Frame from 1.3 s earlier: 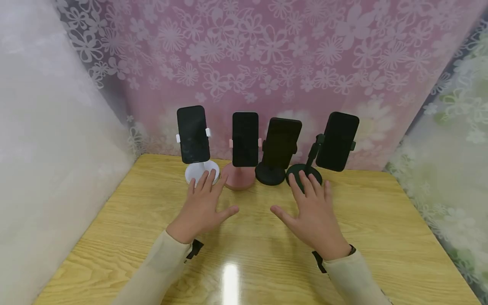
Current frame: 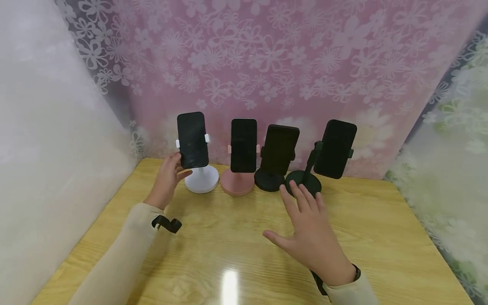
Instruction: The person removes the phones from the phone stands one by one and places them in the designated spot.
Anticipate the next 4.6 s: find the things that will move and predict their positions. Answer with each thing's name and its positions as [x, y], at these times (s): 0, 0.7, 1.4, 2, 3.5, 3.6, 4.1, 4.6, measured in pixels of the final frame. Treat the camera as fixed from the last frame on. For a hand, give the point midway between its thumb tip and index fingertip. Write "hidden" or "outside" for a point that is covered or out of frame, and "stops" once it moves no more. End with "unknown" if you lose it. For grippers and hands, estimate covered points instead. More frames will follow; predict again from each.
white phone stand: [201, 172] [204, 172] [203, 171] [205, 170] [200, 232] [208, 235] [244, 251] [262, 253]
black smartphone: [193, 140] [193, 140] [193, 140] [185, 149] [199, 188] [207, 189] [255, 204] [260, 209]
left hand: [189, 151] [191, 139] [192, 142] [184, 150] [193, 188] [201, 189] [246, 202] [256, 203]

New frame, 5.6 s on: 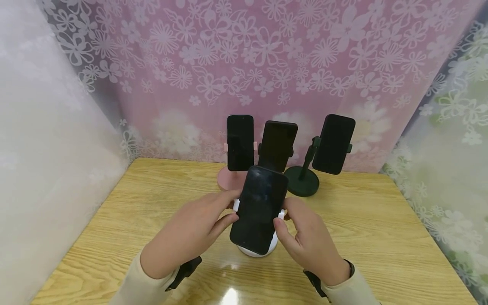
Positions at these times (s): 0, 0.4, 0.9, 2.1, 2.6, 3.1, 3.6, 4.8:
white phone stand: [258, 256] [257, 255] [254, 256] [256, 253] [249, 254] [246, 254] [245, 254] [238, 245]
left hand: [243, 211] [241, 212] [246, 211] [251, 214] [249, 213] [250, 210] [248, 213] [247, 227]
right hand: [280, 213] [276, 210] [278, 213] [289, 221] [282, 219] [287, 214] [285, 211] [289, 216]

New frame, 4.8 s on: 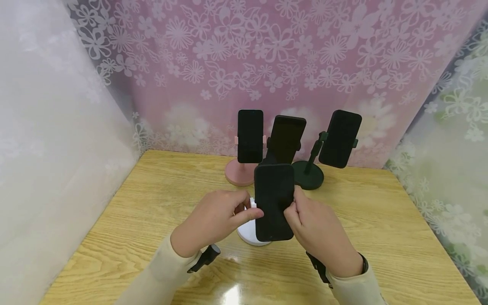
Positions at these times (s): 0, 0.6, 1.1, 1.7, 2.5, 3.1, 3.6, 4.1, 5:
white phone stand: [250, 232] [247, 231] [244, 230] [246, 225] [245, 221] stops
left hand: [259, 215] [254, 211] [254, 209] [257, 202] [264, 197] stops
right hand: [298, 206] [294, 209] [291, 206] [292, 200] [259, 168] stops

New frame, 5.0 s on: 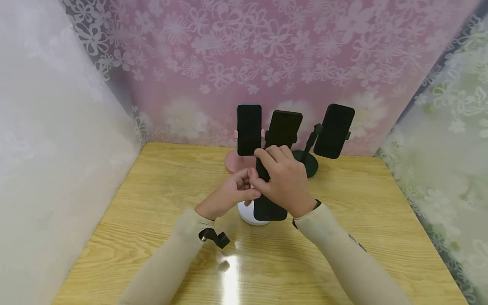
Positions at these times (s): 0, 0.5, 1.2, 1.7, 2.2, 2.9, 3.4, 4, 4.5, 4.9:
right hand: [261, 162] [260, 162] [259, 161] [259, 162] [259, 163] [260, 164] [260, 165] [262, 167] [260, 171] [259, 177]

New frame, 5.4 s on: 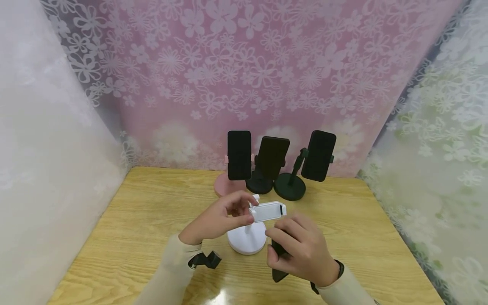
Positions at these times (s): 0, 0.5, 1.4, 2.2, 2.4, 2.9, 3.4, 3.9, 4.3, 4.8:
white phone stand: [249, 228] [250, 228] [249, 229] [248, 229] [248, 229] [250, 232] [253, 230] [259, 230] [256, 237] [227, 243]
black smartphone: [281, 254] [313, 258] [316, 244] [309, 243] [309, 243] [307, 234] [307, 234] [307, 234] hidden hidden
left hand: [261, 211] [260, 211] [261, 212] [261, 212] [261, 214] [263, 215] [265, 213] [266, 222] [256, 230] [218, 220]
right hand: [275, 236] [302, 233] [306, 220] [297, 221] [297, 222] [298, 194] [288, 207] [287, 207] [278, 210] [277, 210]

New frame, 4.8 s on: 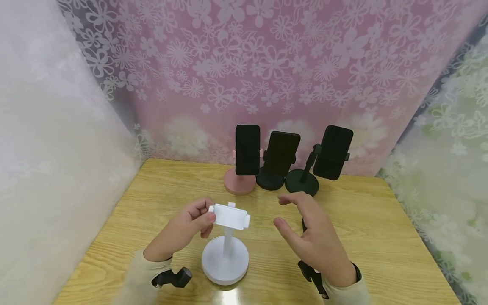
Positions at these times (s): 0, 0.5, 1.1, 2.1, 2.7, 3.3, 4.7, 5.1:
white phone stand: [228, 241] [197, 203] [204, 172] [206, 165] stops
pink phone stand: [240, 179] [240, 179] [240, 179] [240, 179] [240, 179] [244, 178] [245, 188] [245, 194]
black smartphone with silver edge: [247, 150] [247, 150] [247, 150] [247, 150] [247, 150] [248, 151] [249, 166] [248, 171]
left hand: [221, 216] [196, 178] [201, 152] [228, 171] [240, 162] [245, 157] [245, 171] [244, 172]
right hand: [281, 209] [283, 208] [292, 204] [291, 209] [295, 210] [296, 211] [291, 218] [288, 218]

